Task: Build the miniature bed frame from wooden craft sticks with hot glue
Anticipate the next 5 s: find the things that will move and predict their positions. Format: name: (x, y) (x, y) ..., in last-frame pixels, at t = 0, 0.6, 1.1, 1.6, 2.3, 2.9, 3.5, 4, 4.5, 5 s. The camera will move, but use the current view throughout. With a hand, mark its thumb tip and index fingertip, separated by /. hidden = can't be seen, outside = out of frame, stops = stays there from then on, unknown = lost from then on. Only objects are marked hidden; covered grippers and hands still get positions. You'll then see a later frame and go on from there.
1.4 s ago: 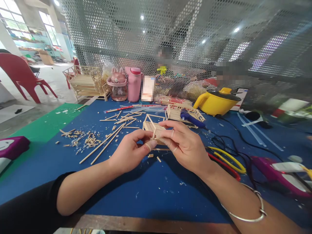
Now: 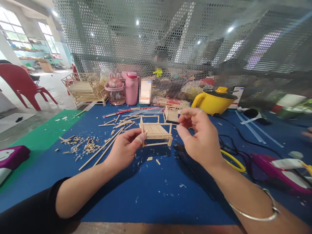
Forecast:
miniature stick bed frame with plain rails: (156, 133) (151, 129) (151, 128) (153, 130) (154, 129) (154, 131) (154, 133) stops
blue hot glue gun: (181, 118) (181, 118) (189, 112) (196, 111) (186, 117) (185, 123) (184, 127) (182, 141) (172, 143) (172, 144)
left hand: (149, 132)/(150, 133) (144, 132)/(146, 130) (145, 130)/(147, 131) (148, 132)/(149, 134) (150, 136)/(149, 134) (149, 141)/(148, 135) (149, 147)/(149, 140) (138, 142)/(143, 135) (145, 151)/(141, 148) (144, 150)/(140, 150)
right hand: (180, 124)/(180, 114) (211, 134)/(210, 131) (189, 117)/(190, 116) (196, 115)/(195, 117) (187, 131)/(191, 145) unknown

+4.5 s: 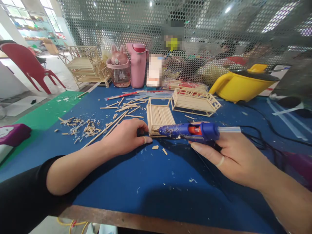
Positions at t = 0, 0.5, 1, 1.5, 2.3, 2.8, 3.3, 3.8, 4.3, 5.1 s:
blue hot glue gun: (191, 131) (191, 132) (207, 130) (210, 98) (199, 102) (199, 105) stops
right hand: (192, 143)/(185, 141) (190, 145)/(182, 140) (205, 142)/(199, 143) (211, 100)/(213, 96) (201, 106)/(206, 89) (160, 124)/(153, 126) (162, 116)/(161, 118) (165, 132)/(164, 133) (160, 133)/(156, 132) (161, 131)/(157, 131)

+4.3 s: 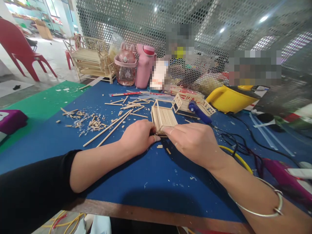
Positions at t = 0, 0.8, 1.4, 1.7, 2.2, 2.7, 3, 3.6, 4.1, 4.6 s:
miniature stick bed frame with plain rails: (164, 118) (164, 118) (165, 119) (167, 120) (165, 118) (165, 118) (165, 119) (170, 121) stops
short wooden stick piece: (168, 151) (168, 151) (168, 151) (168, 151) (168, 151) (168, 151) (168, 151) (168, 151) (174, 154) (175, 154)
left hand: (157, 137)/(152, 136) (157, 137)/(153, 136) (157, 139)/(152, 137) (159, 139)/(154, 128) (157, 137)/(156, 128) (157, 136)/(157, 128) (156, 136)/(158, 128) (155, 136)/(156, 127) (145, 133)/(153, 132) (145, 133)/(152, 132)
right hand: (169, 133)/(163, 132) (170, 132)/(164, 131) (174, 134)/(169, 129) (173, 134)/(171, 110) (167, 130)/(165, 108) (168, 130)/(164, 111) (168, 131)/(165, 112) (177, 156)/(180, 157) (183, 153)/(172, 151) (202, 137)/(210, 146)

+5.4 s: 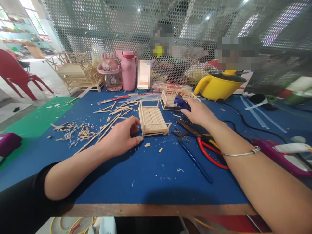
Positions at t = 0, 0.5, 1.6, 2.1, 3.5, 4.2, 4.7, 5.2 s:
blue hot glue gun: (182, 103) (215, 88) (180, 129) (181, 129) (181, 106) stops
short wooden stick piece: (160, 150) (160, 150) (160, 150) (160, 150) (160, 151) (149, 128) stops
left hand: (141, 138)/(140, 127) (144, 136)/(143, 133) (144, 135)/(143, 132) (143, 135)/(143, 133) (143, 135)/(143, 133) (142, 136)/(141, 134) (145, 136)/(143, 131) (143, 133)/(146, 128)
right hand: (180, 110)/(181, 100) (203, 99)/(199, 101) (179, 141)/(168, 130) (182, 143)/(174, 136) (160, 148)/(159, 153) (153, 129)/(149, 127) (153, 130)/(150, 128) (152, 129)/(148, 126)

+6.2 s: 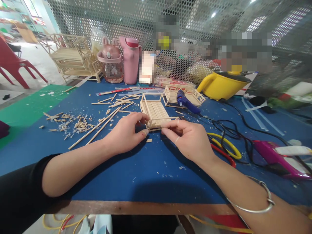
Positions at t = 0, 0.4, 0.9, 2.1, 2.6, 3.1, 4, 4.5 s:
left hand: (145, 131)/(149, 121) (146, 131)/(149, 123) (146, 131)/(150, 123) (148, 128)/(151, 124) (149, 127)/(154, 123) (150, 127)/(155, 123) (131, 107)/(132, 101) (138, 103)/(139, 99)
right hand: (163, 129)/(161, 127) (158, 129)/(169, 128) (160, 129)/(164, 129) (159, 124)/(156, 122) (159, 124)/(156, 123) (160, 125)/(155, 123) (221, 94)/(220, 101) (224, 101)/(215, 99)

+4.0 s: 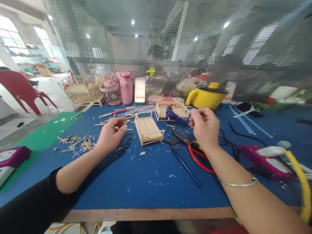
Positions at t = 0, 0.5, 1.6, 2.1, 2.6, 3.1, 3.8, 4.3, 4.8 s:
miniature stick bed frame with plain rails: (148, 129) (148, 129) (149, 127) (151, 124) (151, 126) (149, 123) (148, 126) stops
short wooden stick piece: (143, 153) (143, 153) (143, 153) (143, 153) (143, 153) (142, 153) (150, 137) (149, 139) (149, 149)
left hand: (126, 125)/(126, 120) (131, 121)/(132, 118) (140, 147)/(144, 139) (145, 134)/(145, 128) (146, 132)/(145, 126) (143, 131)/(142, 125) (143, 142)/(146, 133) (145, 147)/(141, 139) (142, 146)/(140, 144)
right hand: (192, 110)/(193, 114) (196, 114)/(191, 113) (170, 135)/(163, 126) (171, 126)/(170, 116) (166, 130)/(163, 127) (143, 152)/(141, 152) (152, 136)/(149, 137) (150, 137)/(147, 138) (150, 150)/(149, 151)

